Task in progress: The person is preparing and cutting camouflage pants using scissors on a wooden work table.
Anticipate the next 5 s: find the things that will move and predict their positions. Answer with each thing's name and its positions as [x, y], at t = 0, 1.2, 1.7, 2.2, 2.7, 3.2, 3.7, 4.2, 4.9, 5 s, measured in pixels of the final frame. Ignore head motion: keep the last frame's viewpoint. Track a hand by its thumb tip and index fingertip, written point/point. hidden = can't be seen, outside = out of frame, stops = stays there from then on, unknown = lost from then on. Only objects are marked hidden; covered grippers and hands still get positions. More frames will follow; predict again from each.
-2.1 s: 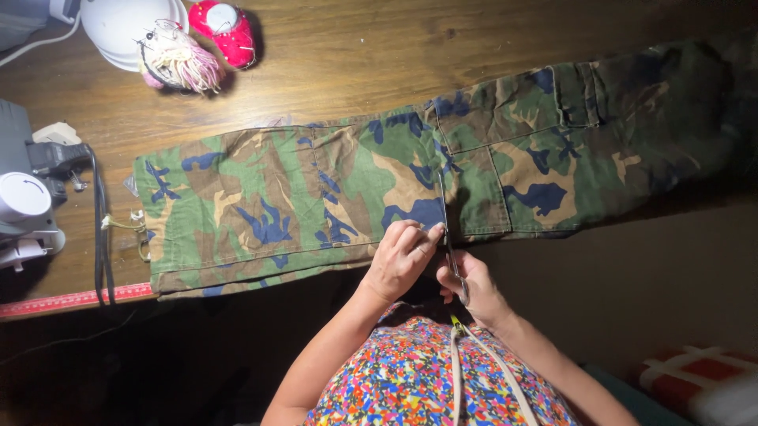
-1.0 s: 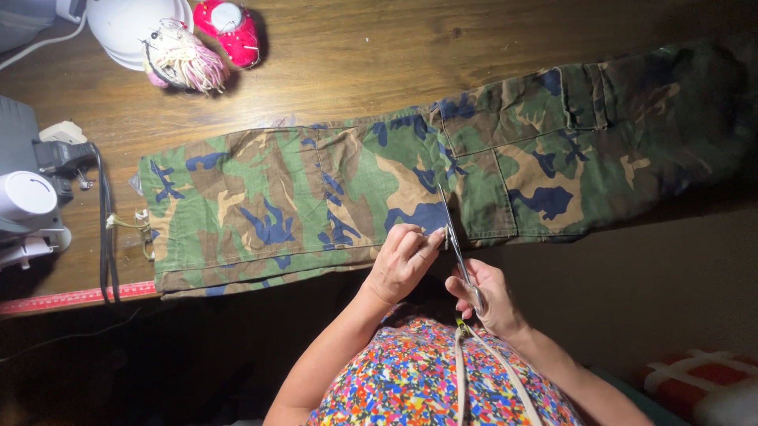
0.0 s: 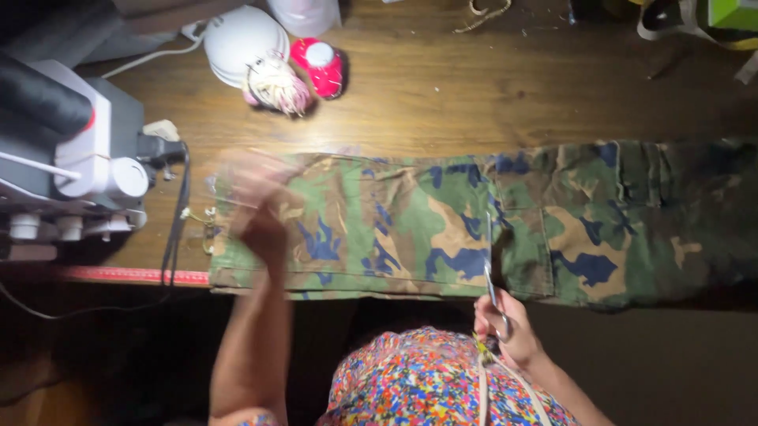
metal scissors: [490, 282] [484, 286] [485, 283] [488, 265] [488, 257] [489, 250] [487, 256] stops
left hand: [264, 195]/[271, 201] [449, 310]/[456, 257] [464, 288]/[452, 286] [466, 283]/[450, 286] [463, 285]/[448, 286] [464, 292]/[448, 289] [463, 279]/[441, 281] [464, 174]/[452, 167] [446, 165]/[446, 170] [445, 166]/[446, 169]
right hand: [477, 305]/[482, 308] [479, 309]/[470, 311] [472, 307]/[476, 315] [481, 288]/[481, 299] [482, 291]/[487, 294] [486, 274]/[487, 285] [473, 264]/[477, 275] [473, 277]/[476, 287] [476, 269]/[467, 267] [475, 269]/[468, 268]

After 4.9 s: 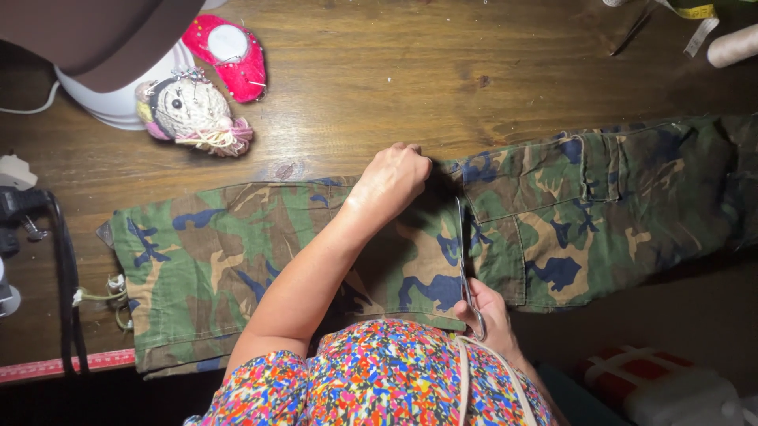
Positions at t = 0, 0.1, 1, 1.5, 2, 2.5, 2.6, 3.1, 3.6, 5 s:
metal scissors: [465, 279] [465, 279] [465, 280] [472, 284] [470, 283] [468, 281] [469, 280] [466, 268] [469, 267] [464, 239]
left hand: [408, 175]/[407, 180] [407, 176]/[408, 180] [429, 182]/[425, 189] [439, 200]/[424, 201] [442, 175]/[423, 186] [461, 171]/[417, 179] [458, 161]/[423, 175] [454, 157]/[428, 172] [454, 156]/[426, 169] [448, 188]/[438, 165]
right hand: [457, 301]/[442, 284] [456, 301]/[442, 285] [453, 313]/[444, 285] [460, 323]/[449, 288] [460, 323]/[449, 286] [453, 318]/[448, 285] [465, 319]/[446, 282] [477, 306]/[444, 257] [496, 315]/[445, 273] [468, 269]/[447, 255]

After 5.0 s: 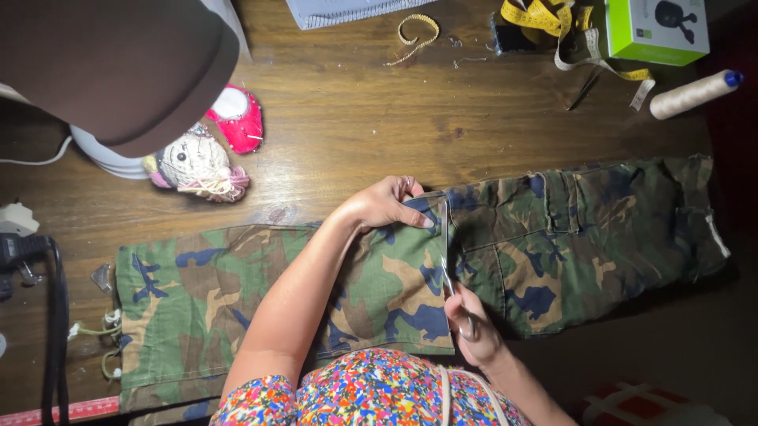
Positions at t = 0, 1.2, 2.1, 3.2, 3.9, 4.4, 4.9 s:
metal scissors: [447, 272] [446, 265] [442, 253] [440, 235] [441, 254] [443, 256] [440, 247]
camouflage pants: [476, 257] [473, 255] [468, 247] stops
left hand: [430, 225]/[420, 204] [430, 226]/[417, 205] [419, 185]/[398, 197] [424, 203]/[397, 202] [425, 179]/[400, 200] [420, 203]/[406, 202] [421, 200]/[404, 204]
right hand: [451, 300]/[432, 288] [444, 293]/[441, 293] [432, 283]/[434, 281] [440, 262]/[425, 246] [426, 279]/[421, 265] [431, 284]/[431, 285] [443, 281]/[441, 288]

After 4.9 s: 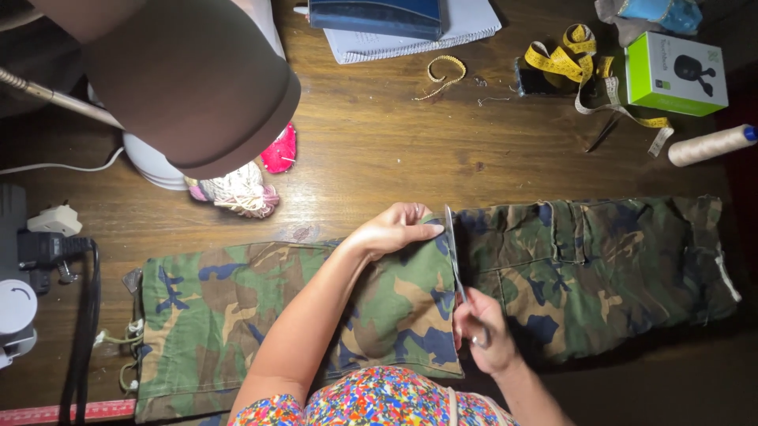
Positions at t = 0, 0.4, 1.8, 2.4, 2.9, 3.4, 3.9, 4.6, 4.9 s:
metal scissors: [457, 277] [453, 264] [451, 249] [449, 247] [448, 245] [454, 259] [448, 254] [461, 237] [514, 224]
camouflage pants: [483, 277] [470, 268] [479, 261] [476, 265] [477, 264] [482, 267] [476, 262] [480, 296] [480, 296]
camouflage pant leg piece: hidden hidden hidden hidden hidden hidden hidden [310, 326] [276, 335]
left hand: [442, 230]/[424, 233] [438, 224]/[416, 230] [433, 225]/[433, 233] [436, 226]/[434, 239] [436, 230]/[432, 241] [436, 232]/[432, 244] [434, 233]/[432, 244] [428, 232]/[422, 246] [335, 380]/[330, 366]
right hand: [460, 312]/[456, 318] [444, 296]/[445, 297] [426, 274]/[435, 275] [430, 273]/[434, 264] [439, 273]/[444, 273] [453, 298]/[449, 294] [436, 291]/[443, 289] [443, 273]/[451, 266] [495, 267]/[508, 249]

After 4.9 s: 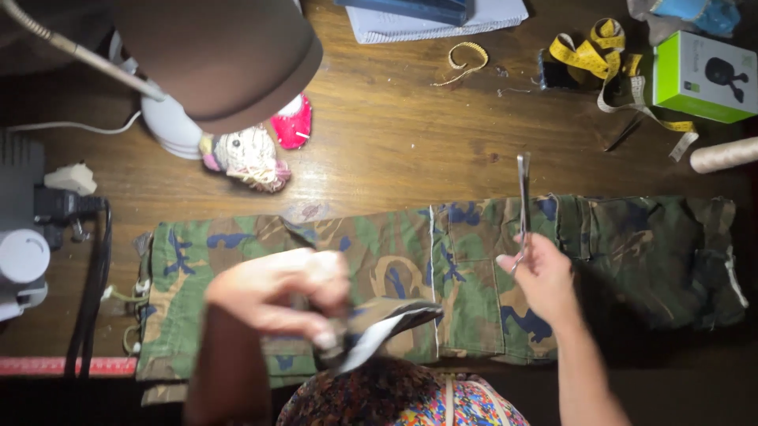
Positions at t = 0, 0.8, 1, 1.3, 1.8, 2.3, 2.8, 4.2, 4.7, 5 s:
metal scissors: [523, 218] [486, 140] [488, 150] stops
camouflage pants: [468, 278] [458, 294] [458, 287] [454, 283] [455, 283] [447, 290] [460, 306] stops
camouflage pant leg piece: [278, 302] [178, 355] [178, 355] [178, 355] [178, 355] [178, 355] [178, 355] [365, 289] [439, 85] outside
left hand: [334, 347]/[329, 334] [437, 306]/[429, 285] [438, 299]/[432, 282] [434, 313]/[433, 299] [441, 333]/[438, 315] [447, 362]/[436, 376] [250, 360]/[110, 374] [187, 347]/[134, 350] [144, 325]/[120, 344] [141, 324]/[116, 341]
right hand: [501, 260]/[515, 243] [515, 162]/[504, 146] [487, 197]/[489, 196] [440, 277]/[446, 260] [481, 273]/[483, 256] [430, 299]/[425, 288] outside [472, 267]/[472, 258] unknown

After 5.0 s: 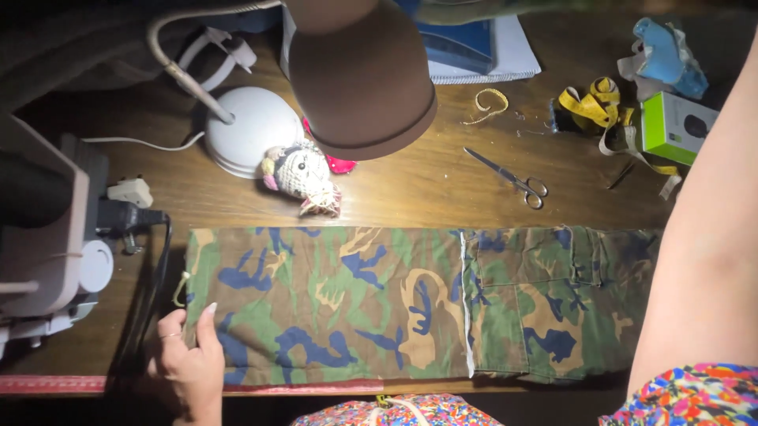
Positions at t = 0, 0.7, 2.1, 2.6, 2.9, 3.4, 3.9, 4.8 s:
camouflage pants: [486, 303] [440, 295] [462, 283] [486, 298] [485, 302] [480, 301] [512, 312] [512, 312]
camouflage pant leg piece: [521, 6] [513, 92] stops
left hand: [208, 302]/[187, 315] [390, 279]/[376, 263] [409, 265]/[401, 295] [433, 271]/[405, 279] [438, 244]/[425, 254] [455, 238]/[449, 242] [481, 332]/[441, 309] [507, 335]/[489, 298]
right hand: outside/[708, 12] [677, 307]/[681, 300] [687, 295]/[698, 320] [702, 290]/[705, 280] [673, 246]/[686, 246] [667, 243]/[679, 245] [620, 249]/[628, 238] [462, 282]/[454, 237]

